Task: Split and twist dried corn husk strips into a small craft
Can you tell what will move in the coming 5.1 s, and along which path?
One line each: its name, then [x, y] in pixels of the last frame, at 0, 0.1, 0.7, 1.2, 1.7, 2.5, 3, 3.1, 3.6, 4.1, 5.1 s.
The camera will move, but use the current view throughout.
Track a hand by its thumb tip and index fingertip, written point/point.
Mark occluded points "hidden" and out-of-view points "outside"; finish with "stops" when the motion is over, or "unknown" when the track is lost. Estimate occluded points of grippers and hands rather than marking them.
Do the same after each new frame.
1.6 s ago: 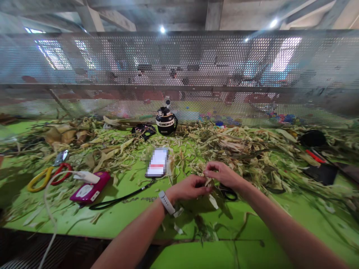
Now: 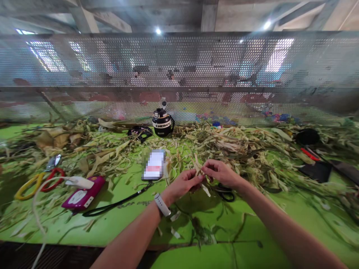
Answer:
pale corn husk strip craft: [201, 177] [201, 177] [198, 168] [196, 169] [194, 165] [198, 167] [196, 167] [197, 173] [204, 181] [205, 183] [200, 175]
left hand: [206, 177]/[202, 183] [206, 177]/[200, 183] [195, 164]/[195, 166] [198, 167]/[198, 167] [194, 164]/[198, 161] [197, 166]/[198, 167] [195, 165]/[195, 170] [201, 172]/[203, 174] [204, 175]/[207, 171] [208, 183]/[208, 189] [201, 171]/[204, 176]
right hand: [202, 169]/[205, 174] [201, 169]/[205, 174] [212, 155]/[215, 162] [194, 173]/[195, 178] [192, 180]/[196, 187] [205, 163]/[210, 175] [205, 164]/[207, 171] [206, 162]/[203, 162] [203, 168]/[200, 170] [201, 168]/[198, 171] [201, 166]/[207, 176]

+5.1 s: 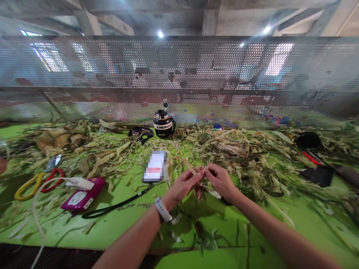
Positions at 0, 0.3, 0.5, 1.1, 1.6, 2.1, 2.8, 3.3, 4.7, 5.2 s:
pale corn husk strip craft: [202, 178] [204, 182] [206, 181] [199, 168] [193, 164] [191, 168] [196, 167] [194, 169] [205, 187] [205, 187]
left hand: [203, 173]/[205, 178] [206, 180]/[205, 189] [207, 181]/[205, 187] [199, 170]/[200, 165] [195, 165]/[195, 162] [195, 167]/[193, 167] [199, 170]/[196, 166] [198, 167]/[194, 173] [210, 188]/[206, 189] [210, 192]/[206, 199]
right hand: [203, 168]/[209, 178] [201, 169]/[207, 179] [201, 166]/[208, 177] [204, 172]/[209, 182] [197, 175]/[201, 182] [192, 182]/[199, 190] [201, 171]/[202, 173] [197, 178]/[201, 183] [199, 173]/[201, 178] [199, 175]/[199, 177]

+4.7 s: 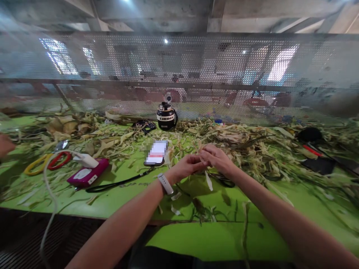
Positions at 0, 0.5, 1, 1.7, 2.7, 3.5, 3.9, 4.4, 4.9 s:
pale corn husk strip craft: [205, 166] [206, 165] [202, 157] [205, 156] [202, 154] [204, 154] [199, 147] [195, 149] [199, 150]
left hand: [210, 164]/[206, 169] [210, 168]/[205, 177] [206, 158]/[207, 159] [205, 154]/[205, 160] [200, 150]/[198, 151] [203, 153]/[205, 152] [199, 150]/[200, 145] [199, 149]/[200, 148] [201, 150]/[201, 149]
right hand: [199, 152]/[202, 158] [199, 152]/[199, 157] [202, 151]/[208, 160] [209, 141]/[212, 152] [205, 146]/[210, 154] [209, 140]/[208, 143] [198, 156]/[195, 158] [195, 161]/[200, 168] [203, 146]/[209, 157]

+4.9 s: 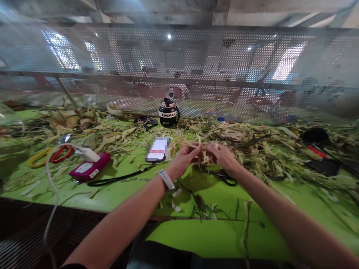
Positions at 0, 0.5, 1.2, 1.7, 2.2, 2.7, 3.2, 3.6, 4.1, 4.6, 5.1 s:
pale corn husk strip craft: [201, 148] [200, 148] [204, 148] [202, 151] [205, 150] [205, 152] [205, 152] [204, 161] [202, 153] [205, 151] [200, 148]
left hand: [203, 148]/[203, 147] [203, 149]/[198, 145] [202, 148]/[202, 142] [200, 144]/[201, 148] [204, 149]/[203, 155] [204, 149]/[201, 160] [204, 151]/[201, 148] [211, 165]/[204, 173] [207, 155]/[207, 158] [202, 149]/[204, 152] [200, 146]/[197, 147]
right hand: [206, 144]/[211, 156] [207, 146]/[210, 156] [209, 148]/[205, 150] [208, 148]/[210, 155] [207, 147]/[210, 156] [208, 148]/[208, 156] [205, 145]/[207, 149] [201, 152]/[206, 156] [208, 141]/[212, 156] [214, 136]/[213, 150] [203, 146]/[209, 159]

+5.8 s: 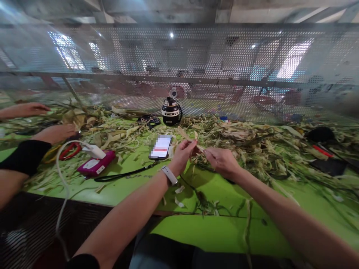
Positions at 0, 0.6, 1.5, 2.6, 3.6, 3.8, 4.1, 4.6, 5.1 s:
pale corn husk strip craft: [199, 146] [198, 146] [206, 145] [203, 145] [198, 146] [195, 148] [199, 149] [203, 149] [204, 148]
left hand: [200, 141]/[197, 145] [199, 142]/[196, 143] [204, 152]/[206, 144] [198, 142]/[196, 137] [200, 144]/[198, 147] [199, 150]/[198, 146] [202, 160]/[204, 156] [201, 148]/[201, 149] [202, 149]/[200, 147]
right hand: [205, 153]/[207, 161] [203, 156]/[205, 160] [208, 144]/[214, 152] [211, 142]/[213, 146] [204, 152]/[201, 151] [202, 158]/[201, 159] [204, 155]/[203, 155] [204, 150]/[207, 154] [206, 149]/[207, 146]

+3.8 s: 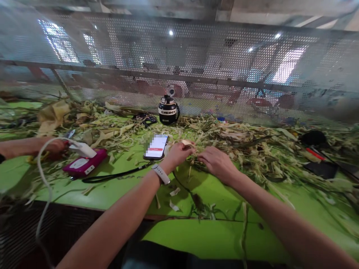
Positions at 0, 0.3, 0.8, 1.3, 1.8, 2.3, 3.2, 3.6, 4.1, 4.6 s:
pale corn husk strip craft: [192, 148] [195, 150] [200, 150] [201, 148] [201, 151] [198, 150] [203, 147] [201, 145] [196, 149] [204, 149]
left hand: [196, 150]/[195, 146] [199, 161]/[201, 157] [198, 149]/[198, 150] [199, 150]/[197, 147] [203, 152]/[202, 151] [200, 148]/[197, 150] [205, 153]/[207, 150] [200, 147]/[197, 142] [198, 146]/[195, 144] [205, 152]/[203, 155]
right hand: [199, 158]/[198, 159] [201, 155]/[200, 155] [202, 151]/[204, 155] [204, 150]/[204, 147] [203, 151]/[205, 147] [207, 154]/[208, 143] [207, 148]/[206, 150] [204, 147]/[204, 147] [200, 156]/[199, 157] [207, 146]/[206, 149]

